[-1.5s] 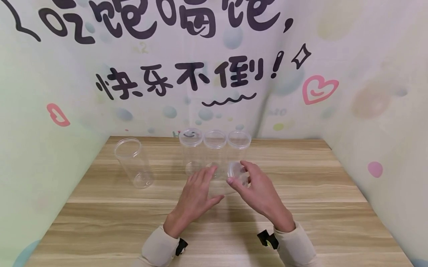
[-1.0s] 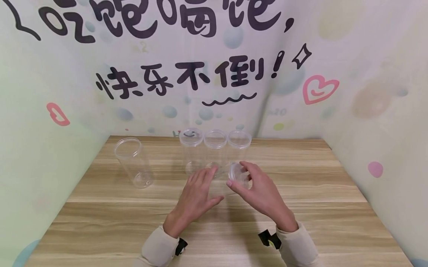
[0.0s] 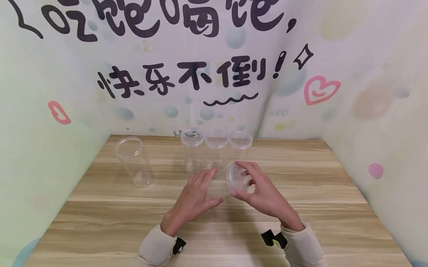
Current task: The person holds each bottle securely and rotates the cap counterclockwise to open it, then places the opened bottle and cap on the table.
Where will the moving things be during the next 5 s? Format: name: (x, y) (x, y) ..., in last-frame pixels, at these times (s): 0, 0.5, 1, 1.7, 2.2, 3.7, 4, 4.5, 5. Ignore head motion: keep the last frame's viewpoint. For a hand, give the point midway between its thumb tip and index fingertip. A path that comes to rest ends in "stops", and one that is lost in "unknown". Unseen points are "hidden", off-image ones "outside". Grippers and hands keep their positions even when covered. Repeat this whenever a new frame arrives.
clear plastic jar: (216, 185) (216, 186) (217, 185) (217, 183) (216, 183) (214, 183) (214, 183) (211, 179) (202, 172)
clear plastic screw lid: (238, 177) (239, 178) (239, 176) (238, 175) (237, 175) (240, 174) (241, 174) (244, 174) (249, 173)
left hand: (219, 184) (220, 185) (220, 184) (220, 183) (219, 183) (217, 183) (217, 182) (213, 178) (202, 170)
right hand: (232, 177) (234, 180) (235, 178) (239, 168) (234, 170) (236, 172) (237, 172) (240, 171) (245, 169)

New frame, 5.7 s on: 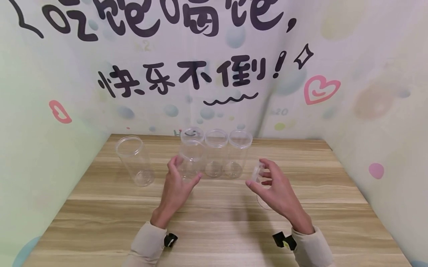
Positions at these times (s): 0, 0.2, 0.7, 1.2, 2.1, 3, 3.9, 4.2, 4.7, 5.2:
clear plastic jar: (191, 165) (186, 163) (181, 162) (174, 160) (169, 160) (166, 159) (166, 158) stops
clear plastic screw lid: (256, 174) (258, 174) (263, 175) (266, 175) (271, 176) (279, 179) (286, 181) stops
left hand: (189, 165) (186, 164) (180, 162) (176, 160) (170, 159) (165, 157) (164, 156) (163, 157) (162, 159) (167, 179)
right hand: (252, 171) (254, 171) (259, 172) (261, 172) (266, 174) (275, 174) (283, 177) stops

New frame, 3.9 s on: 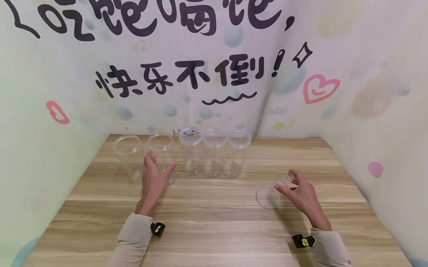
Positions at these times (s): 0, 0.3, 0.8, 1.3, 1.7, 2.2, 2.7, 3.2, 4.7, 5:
clear plastic screw lid: (285, 181) (286, 181) (287, 182) (287, 183) (288, 183) (290, 186) (289, 188) stops
left hand: (162, 156) (162, 157) (160, 160) (165, 179) (181, 168) (184, 160) (185, 157) (187, 154) (191, 151) (191, 152)
right hand: (282, 177) (283, 178) (284, 179) (284, 179) (285, 181) (287, 182) (287, 184) (287, 186) (287, 191) (286, 191)

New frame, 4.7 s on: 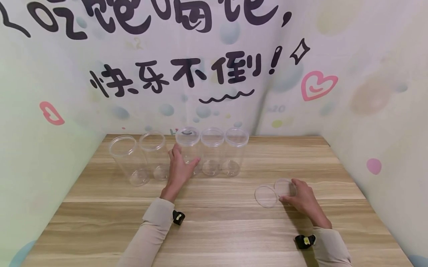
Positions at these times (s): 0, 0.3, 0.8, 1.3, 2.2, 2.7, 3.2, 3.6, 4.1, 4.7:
clear plastic jar: (190, 155) (189, 156) (189, 159) (190, 164) (199, 166) (205, 170) (208, 173) (209, 174) (211, 176) (211, 179)
clear plastic screw lid: (188, 136) (187, 137) (187, 141) (191, 145) (208, 149) (218, 155) (226, 160) (229, 163) (232, 168) (233, 171)
left hand: (188, 150) (189, 152) (189, 154) (191, 158) (202, 163) (210, 170) (213, 170) (215, 171) (217, 174) (218, 176)
right hand: (285, 189) (285, 189) (286, 186) (282, 178) (264, 169) (243, 169) (233, 165) (231, 163) (227, 165) (228, 168)

